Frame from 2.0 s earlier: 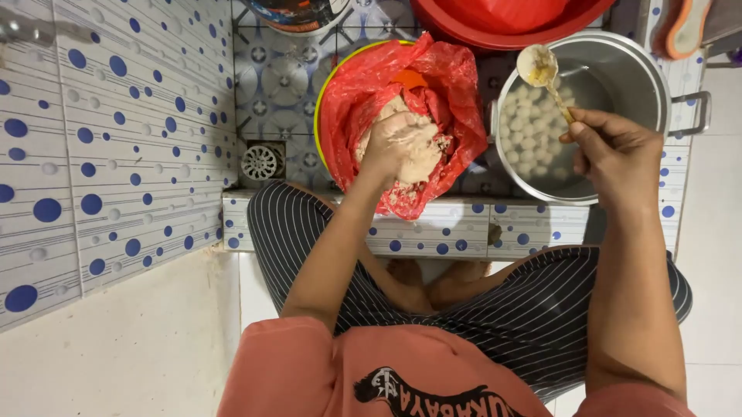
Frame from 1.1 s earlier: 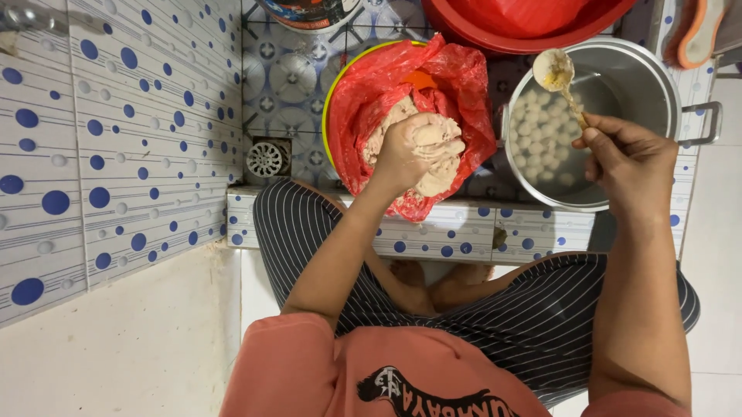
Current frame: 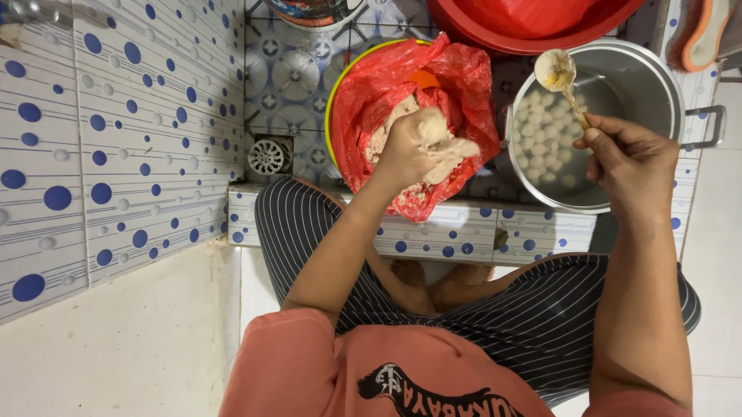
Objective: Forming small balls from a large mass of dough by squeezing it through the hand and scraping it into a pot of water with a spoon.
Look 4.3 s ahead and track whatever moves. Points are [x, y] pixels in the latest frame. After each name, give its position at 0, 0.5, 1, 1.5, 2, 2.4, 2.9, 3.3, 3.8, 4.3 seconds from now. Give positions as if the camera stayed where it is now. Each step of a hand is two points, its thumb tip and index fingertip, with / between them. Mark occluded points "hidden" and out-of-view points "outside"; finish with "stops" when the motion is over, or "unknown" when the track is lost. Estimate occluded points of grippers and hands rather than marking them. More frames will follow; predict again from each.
small cream-colored spoon: [565, 88] [562, 88] [553, 89] [549, 87] [547, 87] [546, 87] [490, 112] [468, 123] [455, 145] [559, 130]
mass of beige dough: [421, 144] [421, 143] [416, 136] [418, 130] [421, 123] [419, 123] [416, 134] [412, 136] [400, 138] [415, 126]
small dough ball: hidden hidden hidden hidden hidden hidden [454, 128] [450, 126] [443, 136] [549, 121]
left hand: [457, 150]/[444, 140] [457, 148]/[459, 130] [465, 117]/[441, 134] [461, 131]/[432, 134] [470, 128]/[469, 102] [468, 112]/[455, 123] [482, 147]/[477, 134] [463, 130]/[467, 138] [450, 143]/[446, 131] [400, 145]/[423, 131]
right hand: [588, 128]/[586, 120] [585, 129]/[583, 119] [580, 128]/[575, 118] [576, 125]/[572, 118] [574, 127]/[572, 116] [571, 129]/[568, 117] [546, 168]/[528, 142] [511, 165]/[503, 155] [489, 173]/[484, 162] [577, 154]/[571, 144]

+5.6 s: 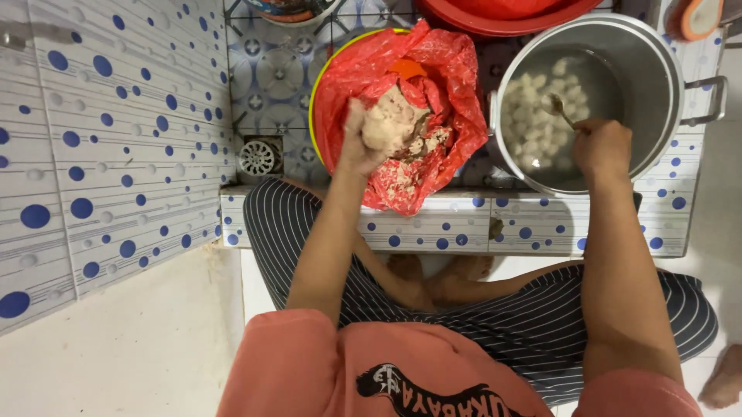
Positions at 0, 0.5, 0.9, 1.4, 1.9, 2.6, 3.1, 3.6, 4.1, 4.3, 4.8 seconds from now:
small cream-colored spoon: [560, 111] [564, 107] [563, 103] [560, 101] [559, 100] [561, 99] [562, 98] [562, 97] [579, 80] [568, 64] [442, 96]
mass of beige dough: [391, 122] [394, 124] [394, 126] [396, 133] [395, 141] [398, 134] [402, 136] [402, 134] [402, 128] [402, 130] [391, 135]
left hand: [352, 101]/[396, 100] [400, 115]/[399, 106] [399, 86]/[415, 104] [415, 138]/[411, 115] [418, 110]/[398, 135] [403, 107]/[398, 132] [428, 134]/[419, 120] [431, 130]/[428, 104] [413, 120]/[426, 95] [441, 126]/[432, 107] [436, 121]/[426, 125]
right hand: [589, 131]/[574, 127] [591, 131]/[575, 123] [591, 130]/[575, 123] [587, 127]/[574, 120] [589, 125]/[574, 120] [590, 125]/[575, 118] [589, 125]/[577, 118] [591, 124]/[576, 117] [606, 114]/[594, 106] [594, 103]/[583, 93] [493, 147]/[478, 132]

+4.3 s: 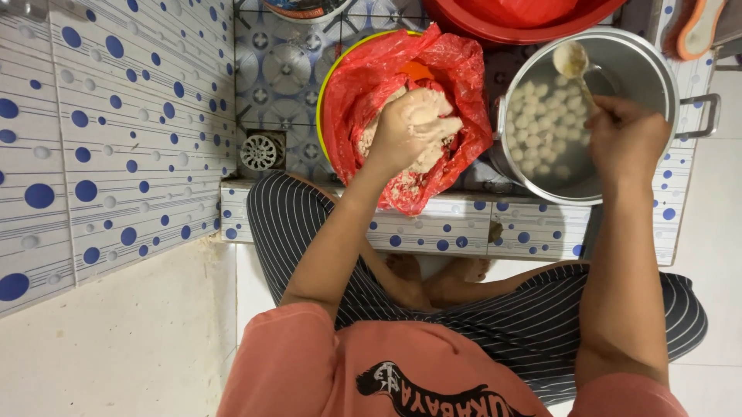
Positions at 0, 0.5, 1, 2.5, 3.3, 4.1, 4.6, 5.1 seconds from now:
small cream-colored spoon: [577, 75] [462, 98] [442, 127] [571, 94] [571, 88] stops
mass of beige dough: [417, 130] [404, 135] [393, 132] [403, 129] [417, 142] stops
left hand: [457, 128]/[448, 109] [449, 123]/[439, 127] [438, 138]/[424, 118] [402, 119]/[408, 111] [437, 111]/[437, 131] [438, 125]/[443, 123] [448, 137]/[437, 118] [442, 143]/[443, 123]
right hand: [601, 114]/[590, 103] [509, 149]/[495, 135] [473, 157]/[464, 148] [587, 127]/[579, 121] [586, 120]/[582, 116] stops

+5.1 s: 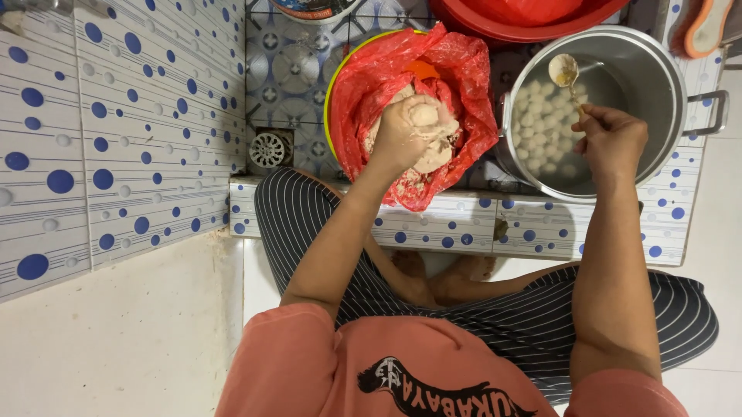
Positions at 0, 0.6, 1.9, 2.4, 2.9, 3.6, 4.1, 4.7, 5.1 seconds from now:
small cream-colored spoon: [569, 83] [554, 66] [554, 100] [526, 100] [467, 154] [608, 129] [503, 106] [525, 84] [519, 82]
mass of beige dough: [420, 133] [417, 129] [408, 122] [425, 124] [416, 120] [411, 129] [418, 143] stops
small dough ball: [424, 115] hidden [543, 85] hidden hidden hidden hidden hidden hidden
left hand: [444, 136]/[445, 116] [461, 129]/[456, 109] [426, 130]/[431, 119] [447, 119]/[430, 119] [466, 131]/[461, 111] [412, 121]/[404, 94] [449, 134]/[430, 116] [454, 125]/[448, 108] [459, 134]/[441, 127]
right hand: [583, 114]/[579, 111] [576, 113]/[574, 97] [572, 129]/[571, 120] [553, 133]/[546, 126] [481, 167]/[474, 158] [629, 173]/[624, 164] [529, 142]/[525, 132] [549, 124]/[548, 113] [546, 123]/[545, 111]

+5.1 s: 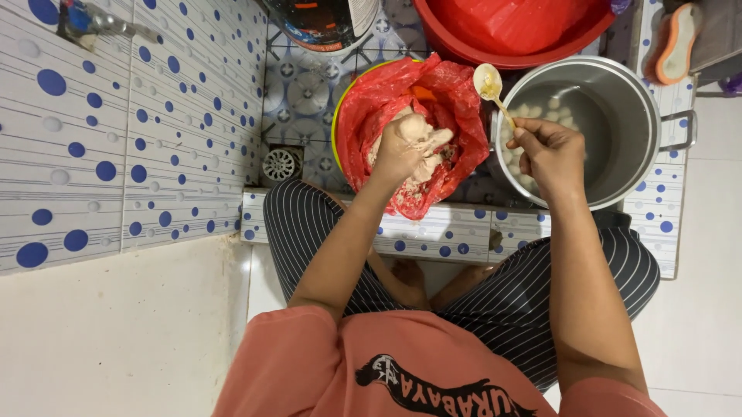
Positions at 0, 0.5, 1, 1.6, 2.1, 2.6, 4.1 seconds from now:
small cream-colored spoon: [495, 97] [496, 96] [496, 95] [494, 94] [493, 95] [493, 99] [528, 131]
small dough ball: hidden hidden hidden hidden [421, 130] hidden [519, 118]
left hand: [444, 141]/[428, 135] [452, 142]/[440, 122] [438, 122]/[443, 126] [451, 134]/[436, 130] [448, 144]/[437, 126] [443, 129]/[438, 127] [426, 145]/[428, 145]
right hand: [519, 131]/[519, 122] [517, 130]/[516, 120] [519, 129]/[519, 120] [518, 129]/[517, 119] [518, 129]/[516, 119] [516, 136]/[514, 124] [546, 157]/[543, 150]

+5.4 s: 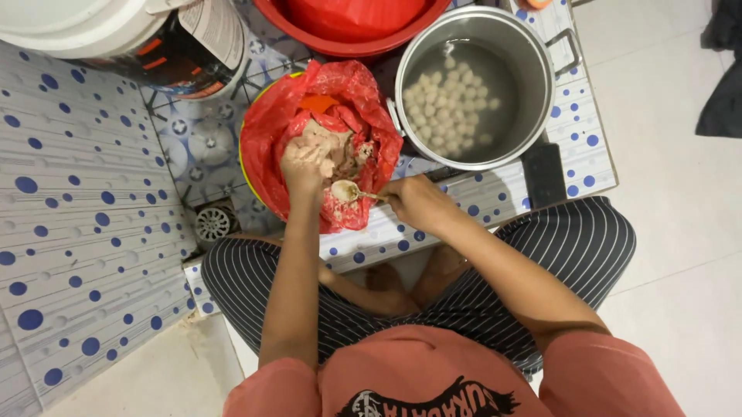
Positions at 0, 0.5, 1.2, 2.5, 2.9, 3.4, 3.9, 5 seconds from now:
small cream-colored spoon: [357, 193] [376, 178] [377, 171] [373, 167] [378, 163] [376, 158] [345, 138] [404, 121]
mass of beige dough: [323, 149] [324, 155] [309, 169] [306, 180] [300, 183] [296, 183] [309, 182] [317, 163]
small dough ball: hidden hidden hidden hidden hidden [314, 169] [321, 176] [391, 111]
left hand: [317, 147]/[305, 142] [321, 167]/[315, 159] [350, 175]/[332, 148] [335, 172]/[324, 167] [339, 172]/[326, 155] [345, 172]/[327, 165] [346, 180]/[333, 164] [339, 169]/[341, 168]
right hand: [389, 199]/[379, 199] [409, 190]/[398, 191] [408, 181]/[398, 177] [404, 177]/[396, 173] [408, 174]/[399, 169] [409, 168]/[402, 162] [392, 165]/[379, 156] [436, 143]/[428, 136]

